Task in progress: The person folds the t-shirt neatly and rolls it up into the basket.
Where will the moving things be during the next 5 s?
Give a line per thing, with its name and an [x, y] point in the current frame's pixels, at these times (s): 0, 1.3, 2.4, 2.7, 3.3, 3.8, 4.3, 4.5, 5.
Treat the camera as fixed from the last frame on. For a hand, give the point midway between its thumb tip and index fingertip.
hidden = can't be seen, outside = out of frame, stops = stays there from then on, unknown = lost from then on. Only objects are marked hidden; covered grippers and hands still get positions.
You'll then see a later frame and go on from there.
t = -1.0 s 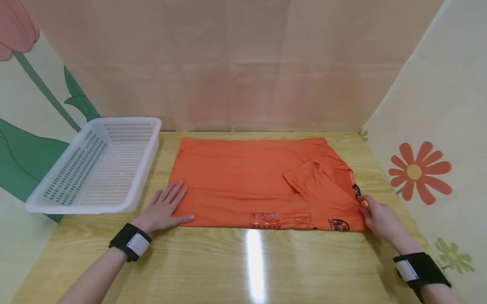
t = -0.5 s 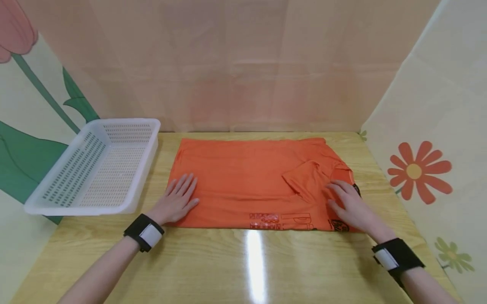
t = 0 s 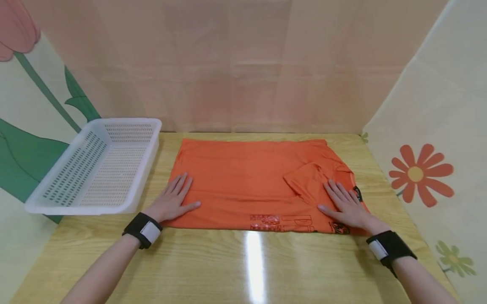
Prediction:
orange t-shirt: [267, 186] [262, 193] [262, 200] [260, 200] [262, 199] [263, 199] [264, 200] [264, 200] [266, 204]
left hand: [207, 191] [209, 192] [194, 149] [194, 148] [187, 141] [190, 147] [193, 144] [190, 148] [180, 156]
right hand: [335, 195] [327, 193] [340, 151] [334, 152] [337, 141] [342, 146] [348, 142] [352, 144] [362, 162]

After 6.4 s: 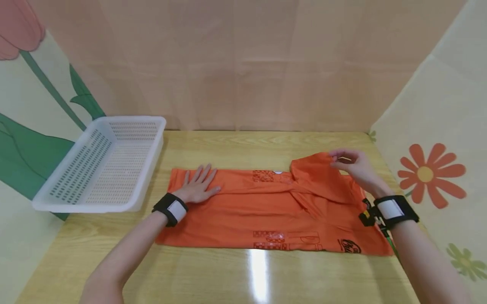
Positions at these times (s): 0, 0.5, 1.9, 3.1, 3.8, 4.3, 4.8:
left hand: [230, 178] [232, 178] [303, 217] [306, 210] [301, 210] [241, 177] [225, 176]
right hand: [341, 161] [359, 200] [351, 216] [338, 237] [355, 233] [371, 173] [369, 172]

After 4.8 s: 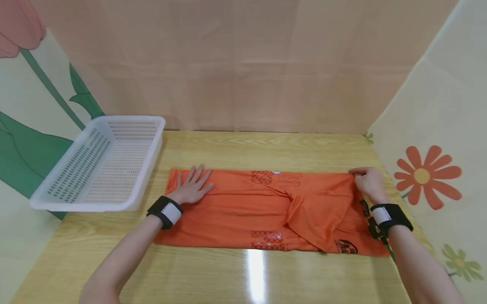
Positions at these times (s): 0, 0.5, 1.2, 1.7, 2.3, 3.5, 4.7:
left hand: [224, 176] [218, 173] [234, 191] [233, 202] [229, 202] [231, 211] [237, 224]
right hand: [366, 173] [364, 176] [337, 192] [334, 200] [336, 203] [336, 183] [320, 166]

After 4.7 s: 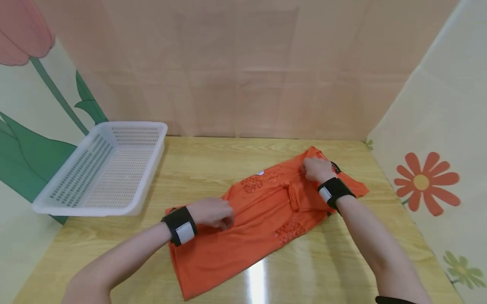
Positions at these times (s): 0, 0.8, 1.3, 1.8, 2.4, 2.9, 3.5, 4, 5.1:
left hand: [237, 229] [256, 243] [271, 251] [276, 254] [266, 215] [259, 214] [255, 215] [232, 248] [242, 272]
right hand: [320, 172] [298, 156] [284, 154] [279, 153] [307, 151] [303, 151] [304, 151] [321, 227] [337, 269]

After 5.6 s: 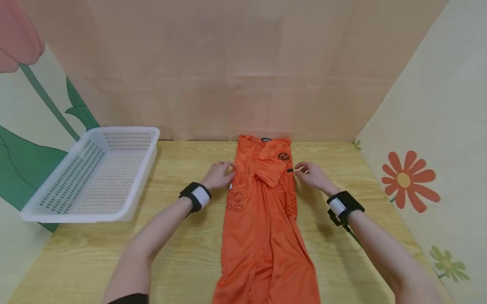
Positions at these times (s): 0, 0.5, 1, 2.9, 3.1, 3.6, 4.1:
left hand: [248, 171] [255, 151] [249, 149] [241, 234] [245, 226] [243, 216] [247, 222]
right hand: [308, 172] [298, 157] [293, 153] [316, 239] [307, 204] [302, 195] [291, 201]

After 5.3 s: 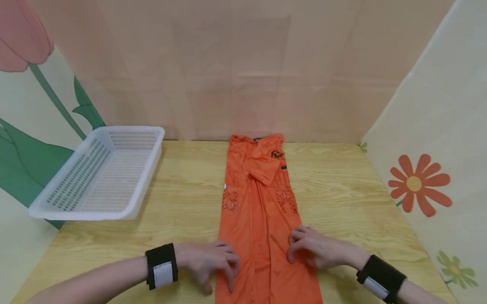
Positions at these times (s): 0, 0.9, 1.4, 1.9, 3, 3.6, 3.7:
left hand: [234, 293] [242, 297] outside [254, 299] [254, 283] [247, 289] [244, 289]
right hand: [312, 261] [317, 294] outside outside [310, 298] [307, 296] [309, 294]

